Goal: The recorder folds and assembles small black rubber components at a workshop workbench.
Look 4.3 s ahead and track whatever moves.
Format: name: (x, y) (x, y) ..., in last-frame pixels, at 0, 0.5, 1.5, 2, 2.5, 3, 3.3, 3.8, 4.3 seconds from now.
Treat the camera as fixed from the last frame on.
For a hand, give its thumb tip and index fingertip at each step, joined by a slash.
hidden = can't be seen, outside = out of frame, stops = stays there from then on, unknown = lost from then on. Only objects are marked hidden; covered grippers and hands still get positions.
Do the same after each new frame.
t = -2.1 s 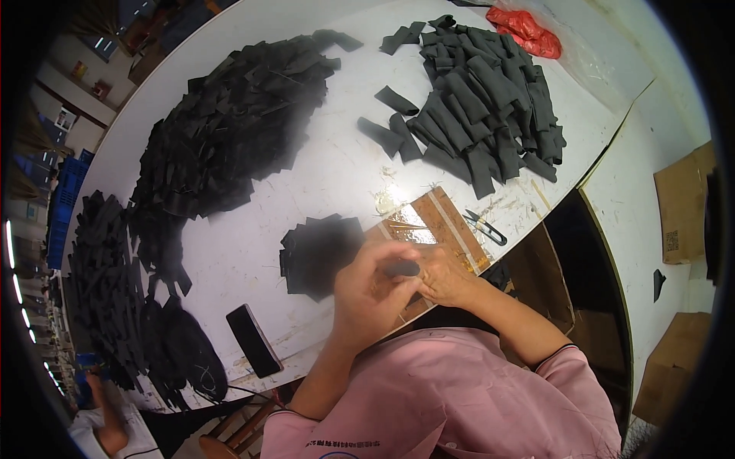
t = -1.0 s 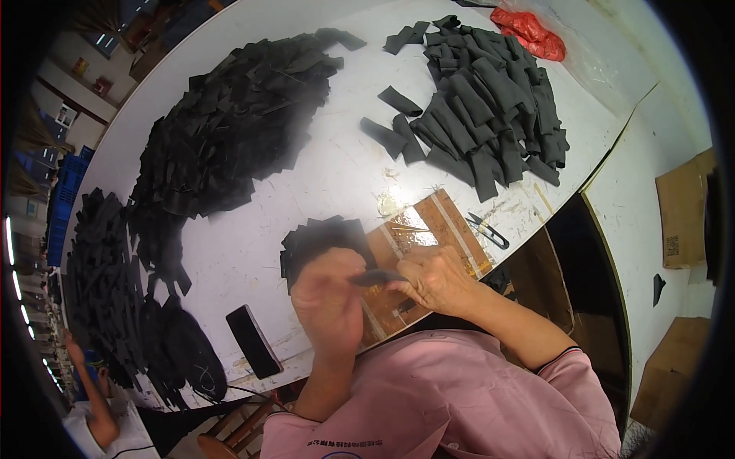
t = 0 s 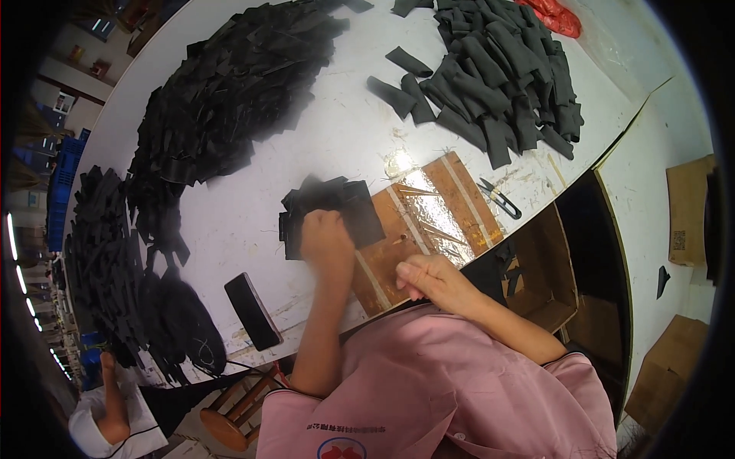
black fabric sleeve: (325, 203) (355, 240) (354, 248) (347, 255) (341, 249) (356, 279) (372, 279) (402, 236) (401, 244)
left hand: (339, 224)/(337, 220) (314, 271)/(310, 264) (326, 270)/(327, 264) (332, 271)/(325, 264) (333, 274)/(321, 260) (350, 291)/(344, 269) (355, 284)/(347, 277) (365, 246)/(387, 197) (393, 263)/(380, 203)
right hand: (402, 264)/(407, 288) (350, 236)/(349, 242) (354, 266)/(377, 254) (355, 267)/(353, 259) (348, 262)/(356, 275) (365, 285)/(368, 282) (380, 284)/(386, 285) (422, 201)/(421, 220) (405, 219)/(409, 232)

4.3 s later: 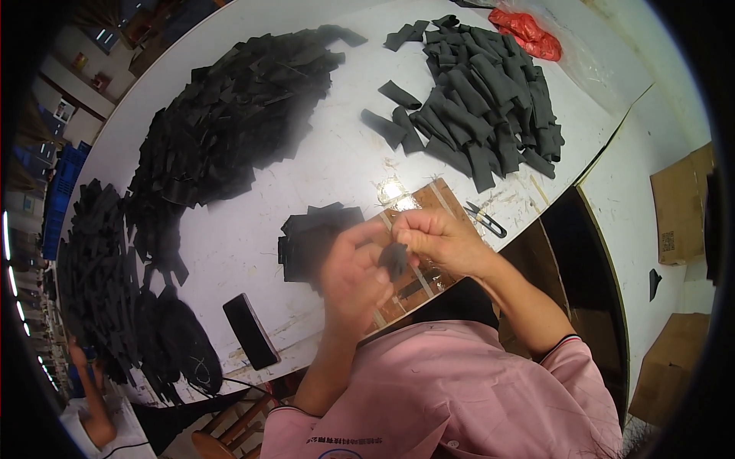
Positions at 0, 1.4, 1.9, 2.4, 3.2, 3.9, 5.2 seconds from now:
black fabric sleeve: (394, 259) (401, 250) (399, 249) (409, 262) (377, 254) hidden hidden
black fabric sleeve: hidden hidden hidden hidden hidden (317, 243) (336, 286)
left hand: (387, 275)/(374, 224) (394, 256)/(391, 243) (412, 255)/(408, 239) (407, 258)/(409, 242) (354, 249)/(360, 243) (338, 263)/(325, 256) (324, 299)/(325, 299)
right hand: (397, 237)/(400, 249) (416, 250)/(426, 243) (407, 256)/(414, 251) (401, 263)/(412, 258) (392, 271)/(408, 262) (420, 229)/(420, 254) (328, 269)/(330, 280)

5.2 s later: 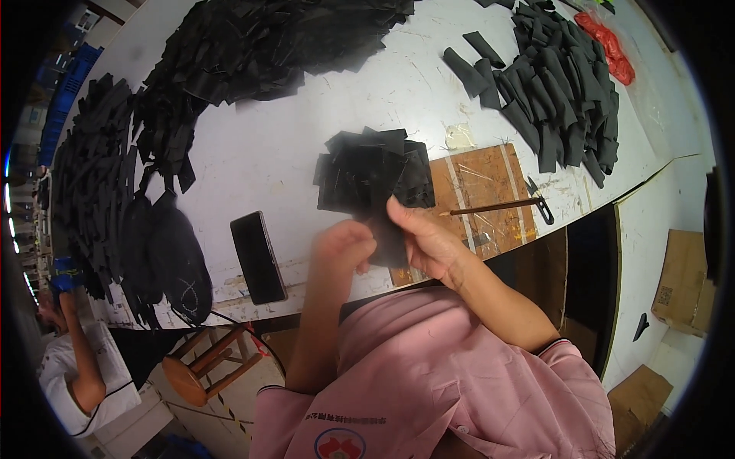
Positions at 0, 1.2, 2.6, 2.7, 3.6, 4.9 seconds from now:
black fabric sleeve: (386, 227) (408, 207) (402, 210) (402, 211) (393, 191) (397, 212)
left hand: (368, 239)/(369, 239) (391, 234)/(388, 228) (391, 233)/(388, 229) (390, 233)/(387, 229) (383, 239)/(383, 238) (376, 241)/(365, 217)
right hand: (384, 205)/(378, 218) (405, 204)/(398, 214) (397, 209)/(395, 212) (396, 209)/(394, 213) (400, 244)/(404, 230) (404, 237)/(407, 245)

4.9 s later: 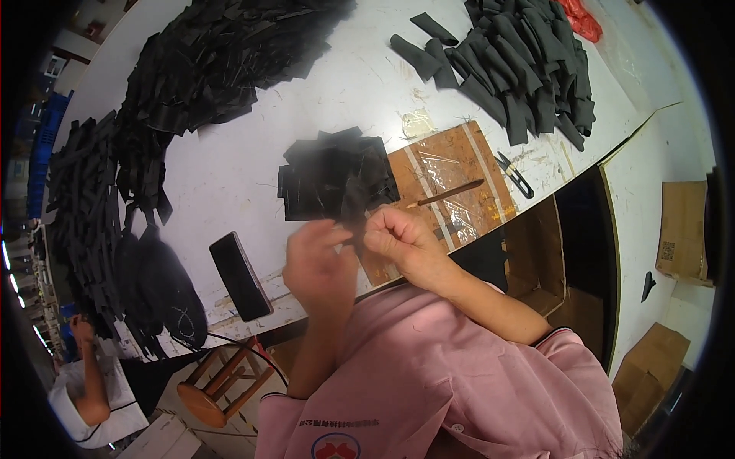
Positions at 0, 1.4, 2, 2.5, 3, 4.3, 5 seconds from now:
black fabric sleeve: (356, 212) (371, 272) (387, 265) (389, 263) (389, 249) (406, 269) (420, 264)
left hand: (341, 245)/(324, 223) (339, 260)/(342, 250) (354, 270)/(352, 254) (366, 270)/(347, 263) (359, 260)/(346, 255) (384, 271)/(375, 257) (380, 266)/(370, 246)
right hand: (366, 237)/(371, 244) (386, 298)/(377, 254) (394, 253)/(392, 257) (399, 248)/(401, 257) (412, 242)/(421, 235) (412, 269)/(409, 260) (432, 245)/(432, 255)

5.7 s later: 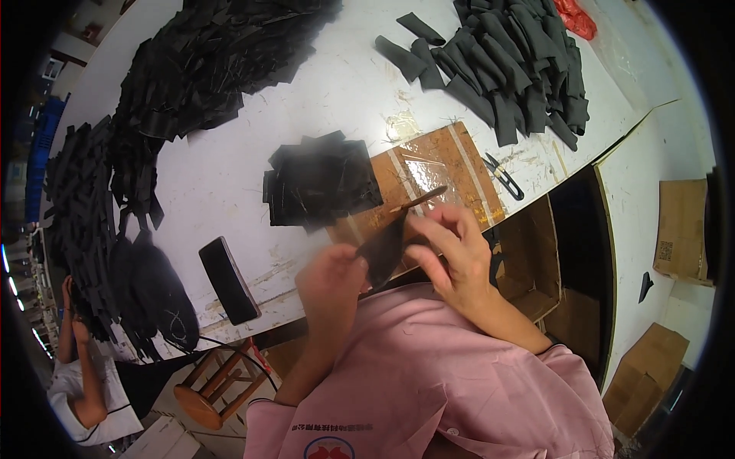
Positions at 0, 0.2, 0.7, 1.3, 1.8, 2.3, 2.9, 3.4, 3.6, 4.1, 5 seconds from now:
black fabric sleeve: (384, 250) (394, 269) (380, 245) (413, 287) (430, 239) (413, 199) (405, 187) (407, 202) (379, 189) (434, 200) (444, 208)
left hand: (362, 262)/(360, 255) (377, 271)/(372, 263) (384, 269)/(375, 250) (411, 301)/(420, 262) (415, 244)/(411, 230) (382, 197)/(401, 156) (377, 167)/(381, 131) (388, 193)/(390, 156) (356, 159)/(372, 145) (410, 198)/(411, 178) (446, 216)/(445, 202)
right hand: (410, 251)/(416, 226) (386, 281)/(394, 255) (396, 256)/(392, 246) (419, 244)/(416, 252) (451, 239)/(457, 235) (434, 176)/(433, 200) (417, 153)/(420, 173) (418, 181)/(422, 199) (402, 171)/(408, 188) (426, 175)/(432, 177) (414, 218)/(414, 205)

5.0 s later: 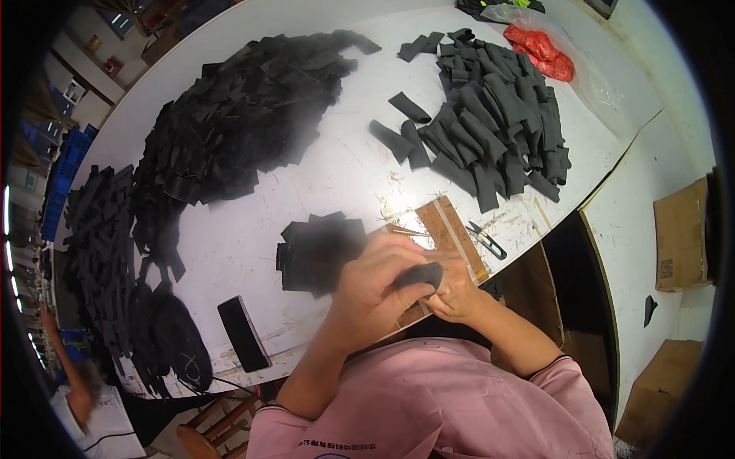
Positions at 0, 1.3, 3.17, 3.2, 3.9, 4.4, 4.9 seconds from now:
black fabric sleeve: (420, 275) (387, 271) hidden hidden hidden hidden hidden
black fabric sleeve: hidden hidden (318, 263) (319, 265) (385, 297) (391, 306) (394, 306)
left hand: (419, 282)/(417, 272) (361, 267)/(366, 258) (294, 276)/(296, 266) (307, 282)/(310, 271) (352, 300)/(365, 305) (367, 303)/(369, 302) (374, 315)/(375, 308)
right hand: (398, 284)/(399, 274) (392, 283)/(406, 273) (341, 318)/(352, 278) (341, 315)/(352, 276) (396, 309)/(400, 304) (407, 314)/(402, 302) (410, 311)/(408, 304)

